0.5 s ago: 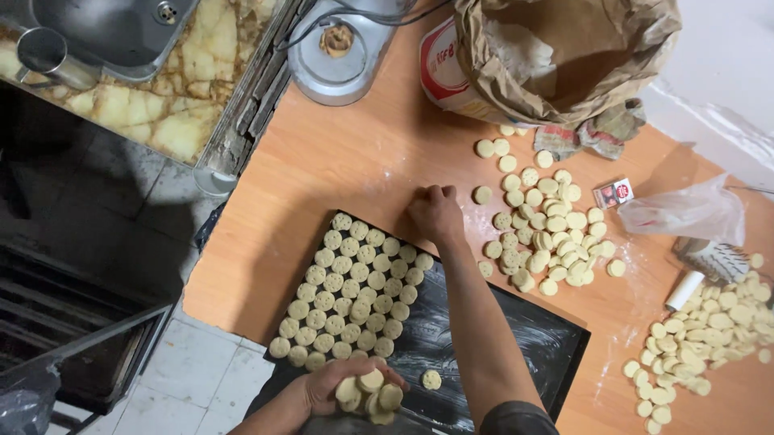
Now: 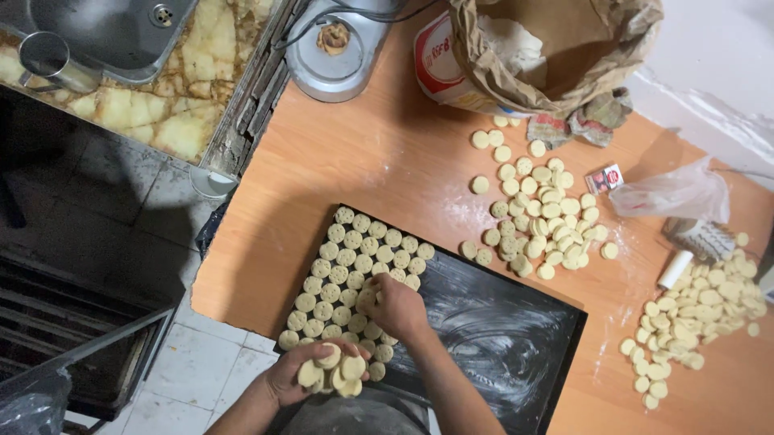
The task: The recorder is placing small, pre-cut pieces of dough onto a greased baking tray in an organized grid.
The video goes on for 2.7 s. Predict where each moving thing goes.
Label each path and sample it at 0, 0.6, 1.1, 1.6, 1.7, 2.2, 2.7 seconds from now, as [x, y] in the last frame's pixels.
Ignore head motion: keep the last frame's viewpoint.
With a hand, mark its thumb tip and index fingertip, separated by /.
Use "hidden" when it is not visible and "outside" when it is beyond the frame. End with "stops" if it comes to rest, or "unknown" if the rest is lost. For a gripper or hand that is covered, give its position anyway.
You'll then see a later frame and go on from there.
bunch of round dough pieces: [333, 371] [391, 373] [423, 352] stops
round dough piece: [366, 298] [486, 279] [485, 264] [468, 274] [471, 273] [463, 269] [462, 270]
left hand: [328, 346]/[355, 353] [394, 347]/[414, 357] [424, 329]/[442, 342] [423, 331]/[441, 341] [422, 328]/[440, 340] [416, 332]/[435, 343] [421, 326]/[440, 338]
right hand: [362, 298]/[373, 288] [476, 271]/[479, 266] [475, 260]/[483, 253] [465, 282]/[474, 275] [467, 281]/[477, 276] [463, 281]/[476, 273] [469, 330]/[476, 324]

